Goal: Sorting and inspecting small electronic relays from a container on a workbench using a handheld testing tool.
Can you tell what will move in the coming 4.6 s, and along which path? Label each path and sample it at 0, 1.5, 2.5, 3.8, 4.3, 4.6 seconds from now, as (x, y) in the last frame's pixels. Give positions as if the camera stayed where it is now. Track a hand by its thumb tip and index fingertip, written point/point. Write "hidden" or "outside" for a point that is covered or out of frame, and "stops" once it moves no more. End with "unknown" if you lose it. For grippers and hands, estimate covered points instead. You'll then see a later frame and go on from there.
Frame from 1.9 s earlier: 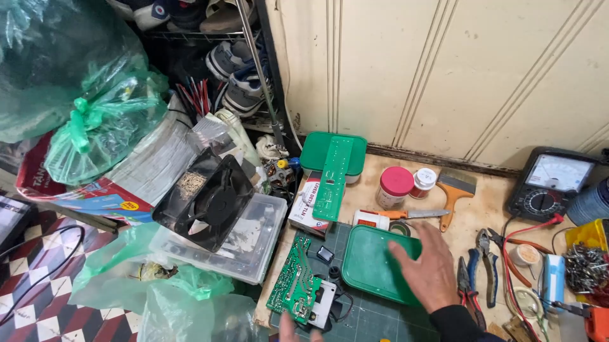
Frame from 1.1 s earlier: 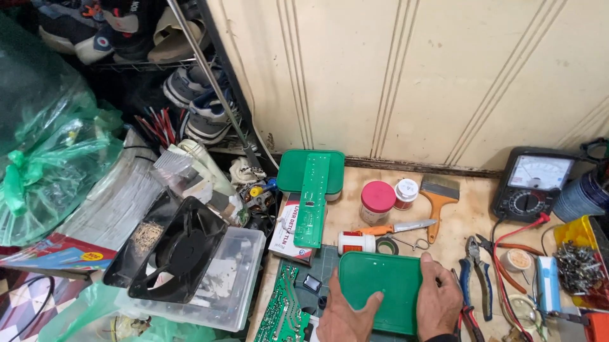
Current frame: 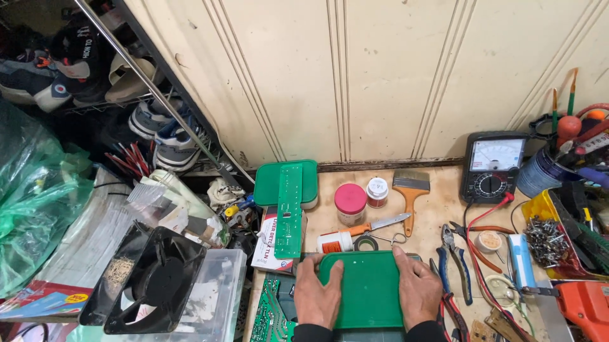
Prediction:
green plastic lid: (364, 289) (432, 224) (459, 219) stops
small black relay: hidden hidden hidden (430, 327) (415, 328) (404, 319)
left hand: (338, 262)/(324, 258) (298, 324)/(299, 305) outside/(284, 322) (336, 275)/(336, 277) (330, 277)/(336, 273) (356, 279)/(328, 280)
right hand: (396, 251)/(395, 258) (515, 177)/(491, 193) (363, 288)/(355, 271) (444, 318)/(433, 309) (425, 327)/(420, 319) (408, 299)/(405, 307)

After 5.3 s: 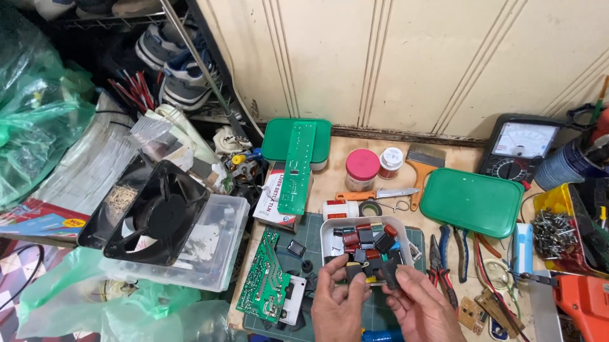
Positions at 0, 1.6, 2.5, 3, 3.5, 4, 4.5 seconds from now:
small black relay: (390, 275) (376, 290) (417, 295) (402, 296) (383, 281) (391, 278) (370, 267)
small black relay: (354, 273) (367, 294) hidden hidden (376, 283) (385, 281) (365, 272)
left hand: (362, 275)/(347, 257) (385, 303)/(370, 276) (424, 295)/(410, 270) (409, 299)/(405, 279) (405, 297)/(380, 259) (398, 277)/(390, 255) (393, 274)/(372, 250)
right hand: (400, 275)/(399, 268) (391, 283)/(381, 274) (431, 299)/(422, 285) unknown

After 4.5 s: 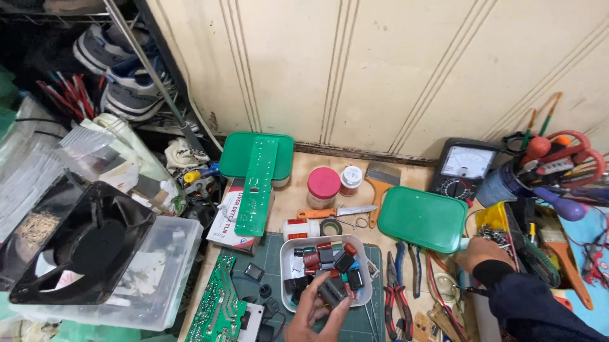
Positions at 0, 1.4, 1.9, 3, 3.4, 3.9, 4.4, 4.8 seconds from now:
blue and white handheld flashlight: (463, 258) (387, 317) (391, 325) (385, 335) (383, 337) (384, 334) (384, 331) (387, 329)
small black relay: (331, 292) (307, 299) (302, 299) stops
small black relay: (325, 296) (301, 306) (297, 305) hidden hidden hidden hidden hidden
left hand: (353, 298)/(333, 273) (320, 308)/(300, 279) (315, 304)/(293, 278) (313, 305)/(292, 281) (313, 306)/(292, 281) (313, 307)/(293, 282) (314, 307)/(292, 284) (316, 307)/(298, 285)
right hand: (462, 258)/(474, 257) (361, 320)/(359, 311) (379, 341)/(372, 297) outside/(373, 327) outside/(369, 330) outside/(372, 319) outside/(374, 322) outside/(377, 324)

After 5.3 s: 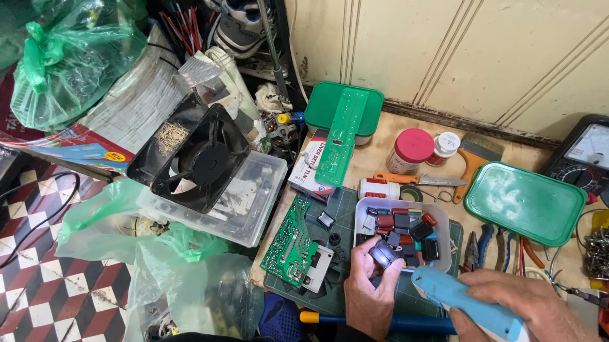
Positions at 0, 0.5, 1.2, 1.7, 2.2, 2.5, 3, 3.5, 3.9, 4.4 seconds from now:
blue and white handheld flashlight: (469, 304) (469, 305) (467, 306) (470, 304) (472, 303) (473, 302) (472, 301) (478, 300) stops
small black relay: (383, 254) (382, 254) (382, 255) (382, 256) (385, 257) (385, 256) (386, 250) (388, 243) stops
left hand: (400, 261)/(380, 237) (397, 261)/(379, 237) (397, 263)/(379, 237) (397, 262)/(380, 239) (400, 265)/(383, 240) (400, 264)/(383, 239) (400, 258)/(385, 234) (390, 251)/(390, 229) stops
right hand: (460, 324)/(456, 292) (463, 327)/(454, 297) (459, 328)/(452, 301) (462, 323)/(458, 294) (465, 320)/(459, 293) (465, 321)/(460, 294) (465, 319)/(461, 291) (465, 320)/(463, 299) (469, 319)/(468, 299) (469, 316)/(472, 296)

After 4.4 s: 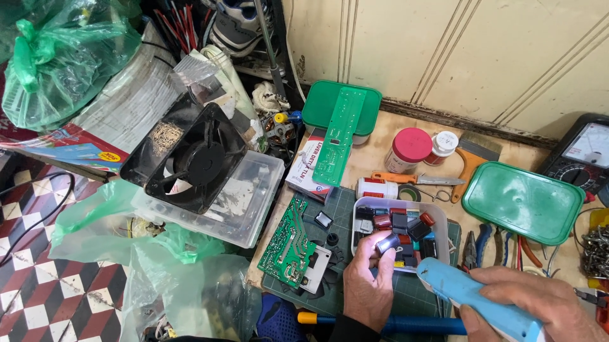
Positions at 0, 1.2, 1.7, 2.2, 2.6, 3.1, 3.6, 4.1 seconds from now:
blue and white handheld flashlight: (479, 300) (476, 300) (517, 287) (524, 291) (532, 296) (527, 293) (574, 286) (547, 296)
small black relay: (387, 244) (391, 246) (371, 243) (372, 248) hidden hidden hidden hidden
small dark gray relay: hidden hidden hidden hidden hidden hidden (382, 209) (399, 230)
left hand: (390, 252)/(389, 233) (391, 254)/(396, 235) (376, 248)/(371, 233) (389, 255)/(377, 242) (372, 232)/(374, 216) (364, 214)/(369, 213) (382, 217)/(375, 205) (403, 239)/(396, 227)
right hand: (466, 317)/(469, 297) (464, 320)/(465, 297) (498, 288)/(521, 269) (528, 312)/(512, 273) (542, 314)/(526, 275) (521, 307)/(516, 269) (564, 297)/(574, 262) (536, 312)/(547, 273)

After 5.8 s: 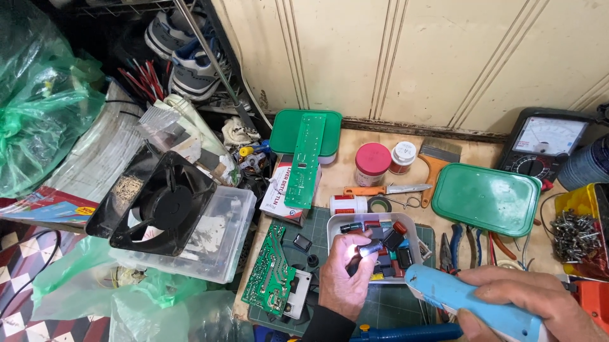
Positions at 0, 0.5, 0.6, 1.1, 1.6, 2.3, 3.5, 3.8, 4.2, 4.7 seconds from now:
blue and white handheld flashlight: (474, 304) (481, 302) (483, 300) (487, 297) (491, 297) (481, 296) (475, 298) (446, 302) stops
small dark gray relay: (370, 248) (370, 247) (371, 247) (372, 246) (371, 246) (348, 234) (343, 260) hidden hidden hidden
left hand: (374, 258)/(365, 240) (374, 255)/(368, 241) (374, 255)/(369, 242) (374, 255)/(368, 242) (375, 255)/(369, 243) (352, 246)/(351, 236) (340, 272)/(333, 255) (333, 252)/(333, 242) (334, 263)/(340, 252) (329, 252)/(334, 244)
right hand: (465, 321)/(465, 288) (469, 319)/(472, 285) (468, 317)/(473, 285) (468, 303)/(477, 283) (474, 307)/(484, 280) (464, 308)/(468, 285) (460, 311)/(457, 293) (443, 328)/(436, 292) (438, 322)/(434, 289) (438, 316)/(434, 293)

